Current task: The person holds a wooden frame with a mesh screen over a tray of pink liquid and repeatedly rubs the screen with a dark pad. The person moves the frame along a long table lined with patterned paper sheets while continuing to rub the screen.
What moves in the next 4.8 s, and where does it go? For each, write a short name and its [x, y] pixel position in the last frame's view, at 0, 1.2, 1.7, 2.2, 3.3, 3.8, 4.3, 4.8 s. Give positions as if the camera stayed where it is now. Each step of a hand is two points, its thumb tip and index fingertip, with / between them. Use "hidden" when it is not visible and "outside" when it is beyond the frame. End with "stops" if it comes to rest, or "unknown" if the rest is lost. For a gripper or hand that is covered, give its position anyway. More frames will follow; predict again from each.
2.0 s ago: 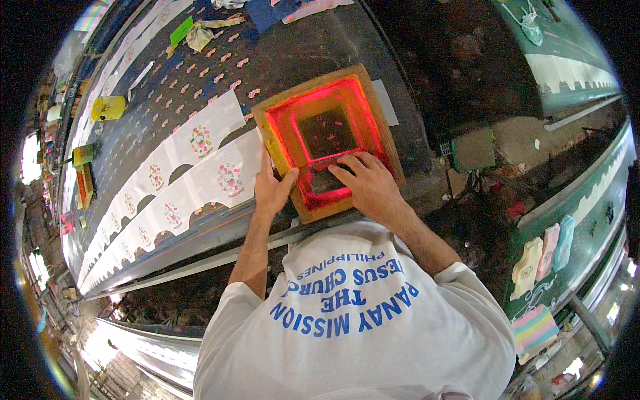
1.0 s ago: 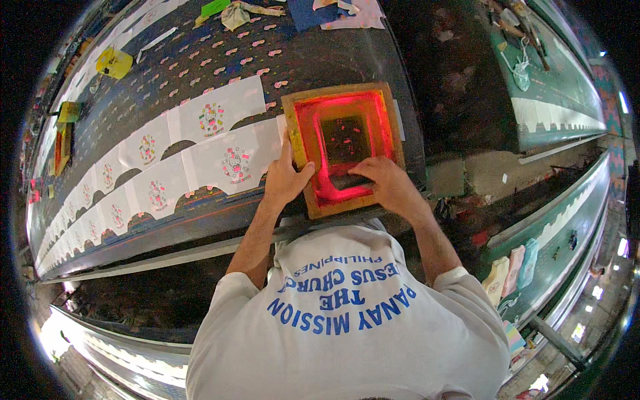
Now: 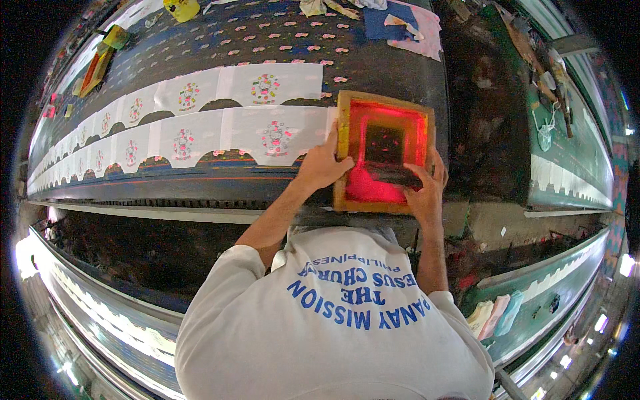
wooden screen printing frame: [385, 153] [309, 303] [327, 351] [365, 361] [319, 357] [315, 352] stops
dark squeegee pad: [392, 175] [341, 309] [341, 349] [371, 359] [322, 355] [320, 366] [324, 364] [315, 357]
left hand: [350, 161]/[331, 120] [322, 334]/[286, 344] [353, 354]/[339, 370] [392, 349]/[393, 362] [344, 348]/[352, 360] [341, 349]/[351, 361] [342, 353]/[350, 359] [343, 356]/[349, 359]
right hand: [400, 185]/[406, 164] [350, 287]/[333, 296] [343, 336]/[330, 349] [361, 350]/[357, 365] [311, 350]/[319, 359] [309, 364]/[318, 370] [317, 364]/[324, 366] [301, 356]/[314, 360]

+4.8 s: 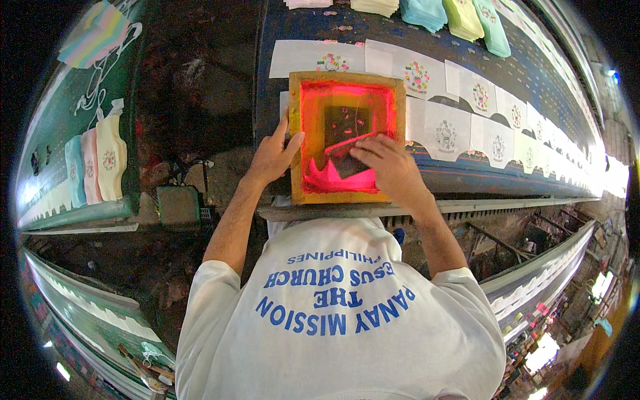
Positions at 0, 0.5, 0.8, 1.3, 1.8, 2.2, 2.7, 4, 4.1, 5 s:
wooden screen printing frame: [347, 137] [345, 139] [345, 140] [348, 135] [439, 144] [438, 143] [425, 141] [441, 147] [441, 146] [491, 153]
dark squeegee pad: [353, 158] [356, 110] [350, 169] [348, 168] [441, 173] [440, 175] [446, 123] [440, 168] [440, 169] [491, 176]
left hand: [300, 134]/[285, 106] [304, 134]/[285, 107] [305, 135]/[286, 108] [306, 141]/[287, 102] [402, 145]/[388, 103] [401, 145]/[391, 108] [400, 145]/[386, 108] [411, 147]/[394, 108] [410, 146]/[395, 108] [467, 153]/[466, 123]
right hand: [376, 165]/[356, 151] [374, 121]/[362, 102] [365, 181]/[352, 157] [363, 187]/[354, 160] [445, 186]/[446, 166] [444, 188]/[445, 167] [454, 132]/[450, 119] [451, 182]/[446, 160] [449, 184]/[445, 161] [493, 189]/[496, 170]

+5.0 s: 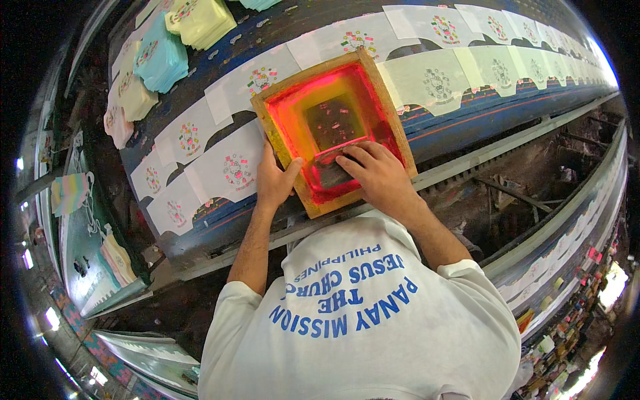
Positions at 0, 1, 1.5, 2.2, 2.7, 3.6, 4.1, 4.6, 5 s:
wooden screen printing frame: [334, 132] [330, 133] [333, 131] [337, 131] [427, 99] [419, 100] [428, 99] [433, 100] [438, 97]
dark squeegee pad: [340, 168] [335, 147] [324, 97] [345, 161] [438, 126] [427, 69] [449, 123] [443, 103] [452, 125]
left hand: [298, 157]/[272, 125] [296, 158]/[277, 133] [302, 153]/[279, 125] [303, 154]/[275, 124] [390, 119]/[359, 84] [395, 118]/[370, 94] [400, 115]/[371, 83] [404, 113]/[376, 84] [403, 114]/[368, 81]
right hand: [360, 180]/[340, 157] [355, 148]/[338, 132] [345, 101]/[326, 90] [367, 175]/[346, 153] [450, 142]/[438, 117] [442, 74]/[429, 61] [461, 123]/[445, 109] [460, 108]/[444, 93] [468, 139]/[454, 117]

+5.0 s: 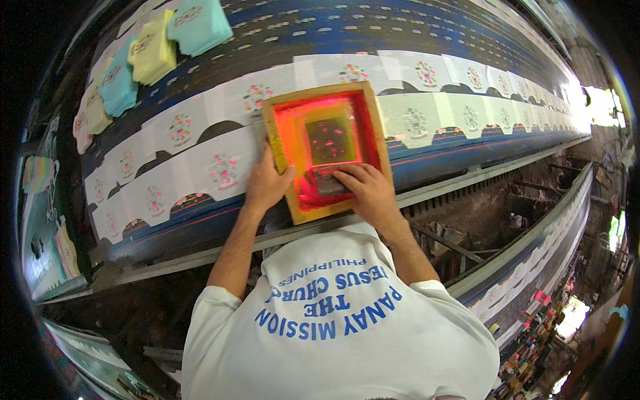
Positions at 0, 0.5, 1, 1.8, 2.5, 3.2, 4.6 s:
wooden screen printing frame: [328, 151] [405, 134] [403, 132] [401, 137] [408, 134] [462, 125] [459, 127]
dark squeegee pad: [337, 179] [415, 162] [419, 167] [419, 133] [418, 154] [469, 145] [472, 149]
left hand: [292, 166]/[266, 133] [368, 149]/[345, 116] [369, 149]/[348, 119] [375, 150]/[350, 119] [378, 145]/[350, 118] [439, 135]/[423, 103] [442, 136]/[423, 104]
right hand: [357, 193]/[338, 172] [426, 178]/[418, 155] [430, 173]/[419, 156] [425, 137]/[414, 127] [430, 167]/[421, 146] [475, 162]/[473, 139] [481, 154]/[473, 140]

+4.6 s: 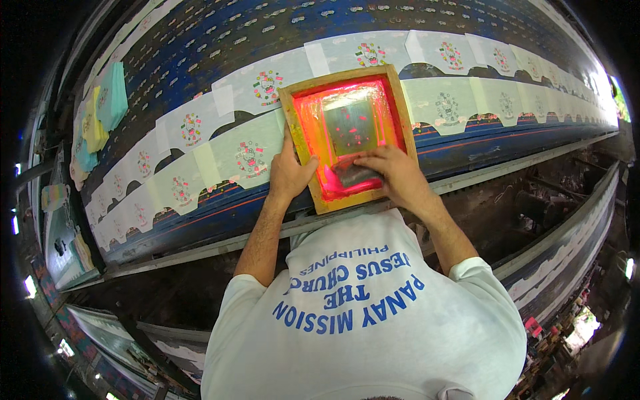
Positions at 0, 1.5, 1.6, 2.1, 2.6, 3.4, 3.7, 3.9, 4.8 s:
wooden screen printing frame: [350, 137] [439, 119] [438, 118] [439, 118] [433, 117] [440, 120] [439, 122] [444, 120] [498, 113]
dark squeegee pad: [358, 171] [447, 148] [446, 150] [447, 149] [435, 88] [449, 87] [457, 131] [454, 151] [508, 141]
left hand: [315, 157]/[288, 120] [401, 133]/[375, 92] [402, 133]/[376, 95] [404, 131]/[379, 94] [407, 129]/[380, 89] [412, 132]/[381, 96] [414, 134]/[381, 98] [411, 134]/[380, 97] [475, 123]/[454, 88]
right hand: [381, 175]/[358, 157] [456, 160]/[448, 141] [457, 161]/[449, 142] [458, 160]/[448, 142] [446, 97]/[437, 84] [460, 93]/[452, 81] [465, 138]/[454, 122] [468, 162]/[457, 142] [515, 150]/[510, 135]

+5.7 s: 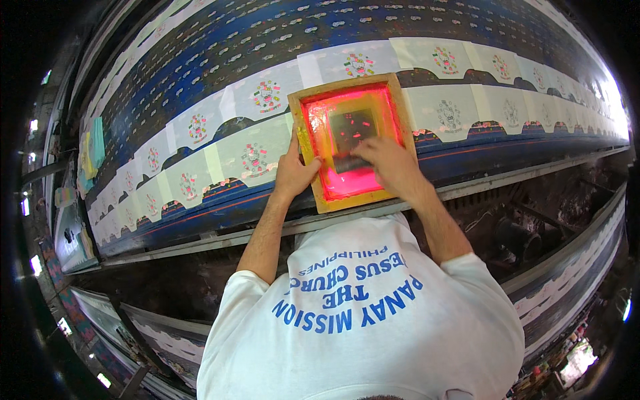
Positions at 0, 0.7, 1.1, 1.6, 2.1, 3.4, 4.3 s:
wooden screen printing frame: [353, 141] [359, 142] [358, 141] [423, 125] [442, 124] [442, 126] [471, 120]
dark squeegee pad: [355, 161] [365, 129] [367, 172] [432, 157] [451, 156] [453, 102] [482, 151]
left hand: [319, 159]/[294, 124] [326, 157]/[299, 121] [325, 156]/[296, 122] [385, 140]/[357, 99] [403, 136]/[382, 100] [414, 136]/[385, 100] [442, 132]/[418, 92]
right hand: [371, 164]/[353, 152] [378, 137]/[364, 125] [386, 183]/[369, 165] [446, 169]/[435, 151] [460, 169]/[453, 148] [466, 111]/[455, 96] [492, 161]/[485, 144]

